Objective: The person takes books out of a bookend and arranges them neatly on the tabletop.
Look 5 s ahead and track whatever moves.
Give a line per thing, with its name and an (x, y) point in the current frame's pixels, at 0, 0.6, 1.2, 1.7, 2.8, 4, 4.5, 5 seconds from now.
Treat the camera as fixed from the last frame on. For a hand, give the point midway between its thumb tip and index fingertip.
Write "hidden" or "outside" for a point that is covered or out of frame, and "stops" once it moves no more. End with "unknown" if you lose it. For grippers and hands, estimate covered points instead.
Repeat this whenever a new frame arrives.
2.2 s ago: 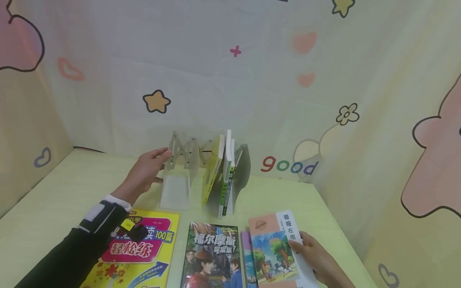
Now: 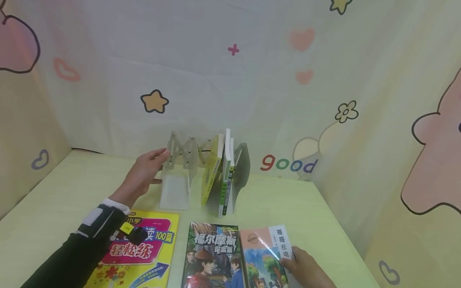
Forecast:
right hand: (281, 250) (283, 255) (282, 256) (291, 226) (253, 151) (231, 155) (243, 159) (243, 173)

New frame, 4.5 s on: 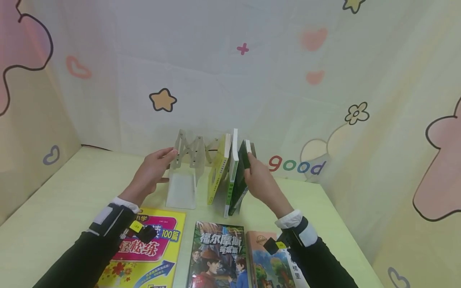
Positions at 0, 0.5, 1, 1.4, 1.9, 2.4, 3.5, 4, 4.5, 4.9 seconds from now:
green Diary of a Wimpy Kid book: (241, 178) (241, 179) (244, 180) (250, 183) (256, 183) (269, 183) (272, 210) (260, 220) (240, 221) (225, 224)
left hand: (182, 150) (182, 150) (182, 150) (183, 150) (183, 150) (183, 151) (186, 160) (217, 195) (242, 233) (244, 240)
right hand: (250, 159) (250, 173) (256, 174) (261, 182) (271, 184) (292, 186) (298, 202) (289, 208) (270, 210) (256, 213)

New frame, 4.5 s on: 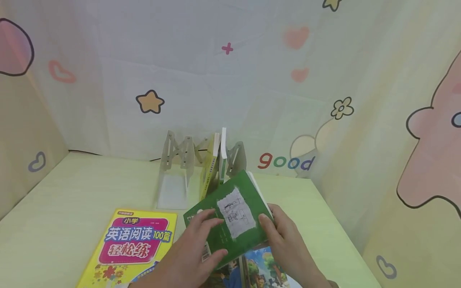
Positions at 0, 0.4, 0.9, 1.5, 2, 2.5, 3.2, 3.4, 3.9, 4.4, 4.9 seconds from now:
green Diary of a Wimpy Kid book: (229, 218) (215, 222) (203, 221) (205, 215) (201, 205) (181, 210) (213, 229) (220, 233) (225, 236) (230, 240) (238, 238)
left hand: (230, 229) (233, 235) (221, 231) (214, 219) (200, 204) (176, 192) (202, 206) (207, 208) (212, 212) (216, 216) (208, 214)
right hand: (258, 205) (244, 208) (232, 205) (226, 202) (231, 203) (240, 204) (244, 205) (243, 207) (241, 213) (244, 215) (252, 212)

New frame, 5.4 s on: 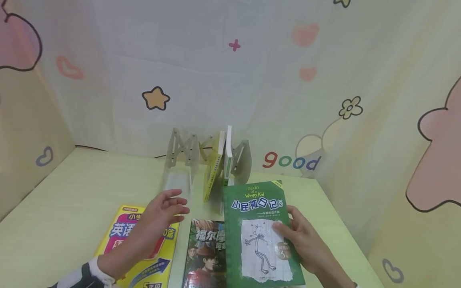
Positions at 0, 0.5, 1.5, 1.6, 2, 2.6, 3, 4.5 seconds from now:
green Diary of a Wimpy Kid book: (261, 236) (292, 229) (311, 236) (308, 240) (294, 249) (282, 258) (279, 259) (276, 260)
left hand: (189, 193) (167, 166) (173, 145) (174, 146) stops
right hand: (274, 209) (304, 205) (325, 209) (320, 213) (307, 223) (298, 235) (295, 238) (293, 244)

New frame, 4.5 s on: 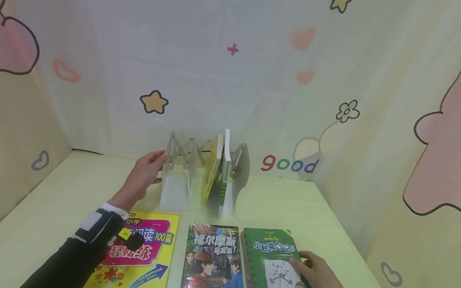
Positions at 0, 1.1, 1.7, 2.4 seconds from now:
right hand: (292, 248) (286, 166) (246, 148) (222, 148)

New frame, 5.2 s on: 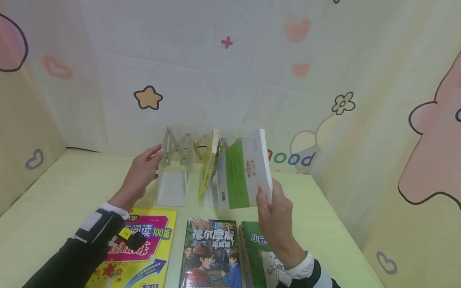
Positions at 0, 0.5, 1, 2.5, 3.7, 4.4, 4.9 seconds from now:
white and green JINGDIAN book: (243, 172) (254, 172) (261, 180) (246, 202) (232, 205) (228, 203) (218, 224)
left hand: (170, 147) (170, 147) (167, 145) (255, 225) (239, 216) (227, 202) (214, 196)
right hand: (262, 179) (275, 182) (283, 190) (270, 203) (257, 194) (242, 194) (235, 205)

